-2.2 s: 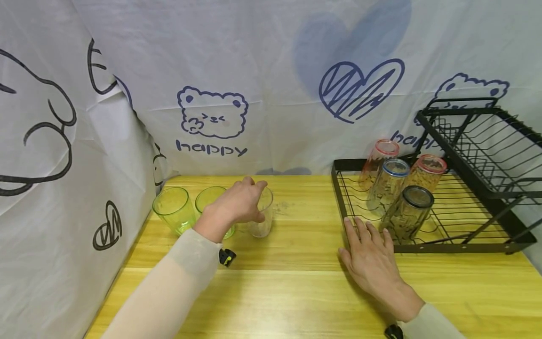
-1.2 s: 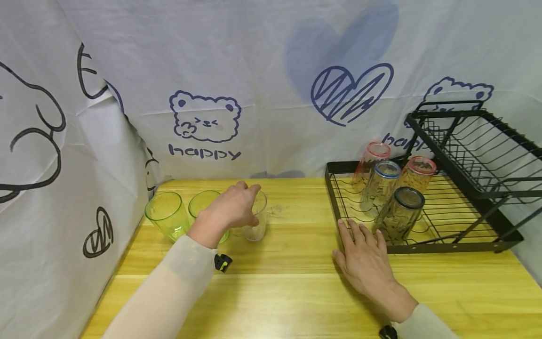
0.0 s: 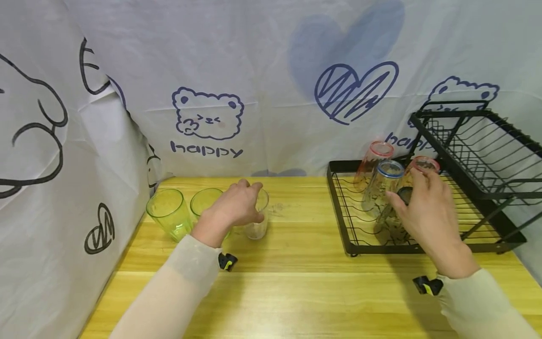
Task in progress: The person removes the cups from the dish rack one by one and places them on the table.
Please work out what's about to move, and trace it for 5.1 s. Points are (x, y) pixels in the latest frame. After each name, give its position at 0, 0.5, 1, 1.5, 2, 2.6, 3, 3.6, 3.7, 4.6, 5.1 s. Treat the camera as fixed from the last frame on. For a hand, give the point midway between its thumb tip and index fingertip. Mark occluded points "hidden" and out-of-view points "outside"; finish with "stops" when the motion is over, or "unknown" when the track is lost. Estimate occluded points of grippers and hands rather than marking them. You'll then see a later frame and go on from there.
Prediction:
smoky gray cup: (397, 217) (397, 216) (397, 216) (397, 209) (388, 206) (365, 201) (349, 205) (327, 212) (324, 215) (315, 222) (313, 218)
right hand: (392, 182) (388, 184) (386, 187) (387, 187) (389, 181) (378, 178) (365, 187) (348, 198) (345, 201) (328, 209) (326, 210)

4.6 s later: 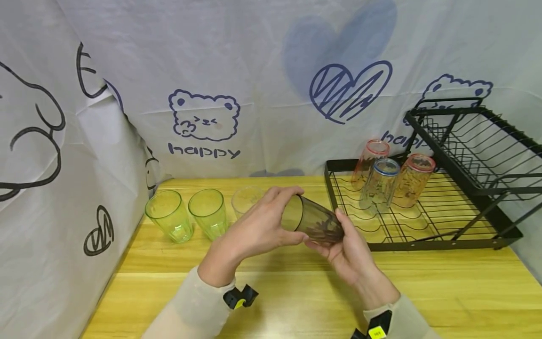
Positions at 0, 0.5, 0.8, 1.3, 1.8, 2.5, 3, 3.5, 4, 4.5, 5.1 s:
smoky gray cup: (312, 220) (309, 217) (309, 213) (297, 209) (290, 208) (292, 210) stops
left hand: (302, 211) (303, 208) (302, 204) (297, 198) (293, 195) (296, 196) (298, 199) stops
right hand: (325, 208) (322, 209) (329, 204) (336, 218) (337, 231) stops

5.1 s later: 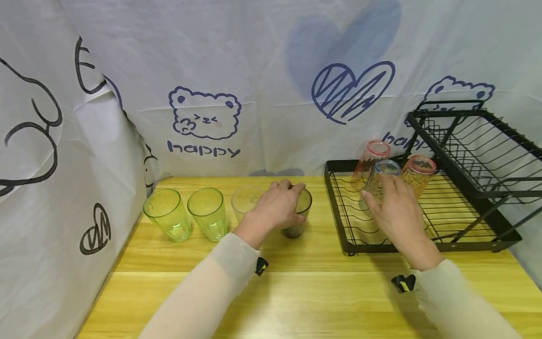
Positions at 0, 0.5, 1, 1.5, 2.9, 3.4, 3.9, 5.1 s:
translucent blue cup: (379, 186) (379, 186) (377, 184) (377, 184) (367, 194) (357, 214) (339, 226) (306, 240)
right hand: (365, 182) (369, 161) (367, 165) (368, 164) (371, 172) (370, 192) (354, 205) (322, 223)

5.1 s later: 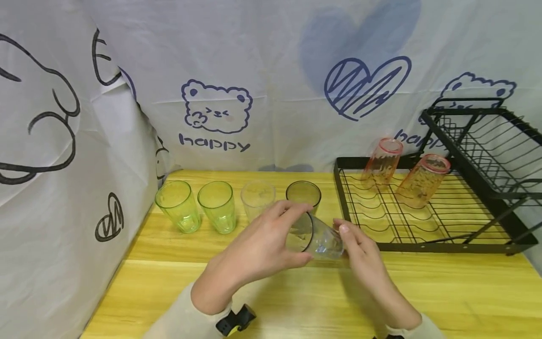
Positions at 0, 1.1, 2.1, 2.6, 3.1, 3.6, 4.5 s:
translucent blue cup: (315, 236) (177, 252) (162, 252) stops
left hand: (308, 229) (184, 237) (166, 235) stops
right hand: (331, 219) (340, 229) (341, 228) (341, 228) (341, 228) (341, 226) (372, 174)

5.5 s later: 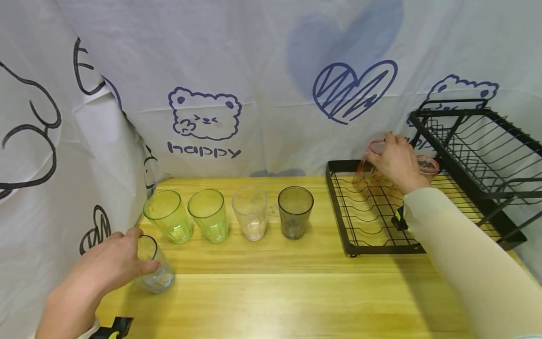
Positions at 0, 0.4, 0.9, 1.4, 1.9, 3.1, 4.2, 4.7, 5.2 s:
translucent blue cup: (152, 265) (151, 265) (151, 265) (151, 265) (151, 266) (141, 265) stops
translucent pink cup: (372, 165) (371, 166) (370, 166) (371, 167) (373, 167) (374, 178) (360, 200) (356, 206) (349, 211)
left hand: (156, 242) (156, 244) (156, 243) (157, 241) (157, 242) (253, 209) (324, 203) (325, 205) (324, 208)
right hand: (369, 144) (366, 147) (366, 147) (362, 149) (369, 143) (378, 149) (372, 174) (370, 180) (363, 187)

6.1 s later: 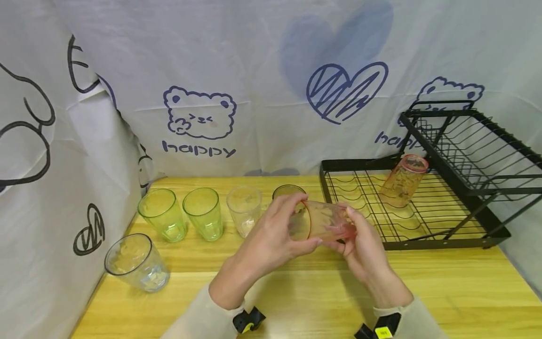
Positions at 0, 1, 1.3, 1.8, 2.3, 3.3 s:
translucent pink cup: (321, 221) (288, 245) (261, 249) (230, 255) (202, 256) (197, 258)
left hand: (310, 215) (281, 234) (262, 237) (233, 239) (209, 242) (204, 244)
right hand: (335, 203) (302, 235) (319, 226) (330, 224) (329, 227) (329, 229)

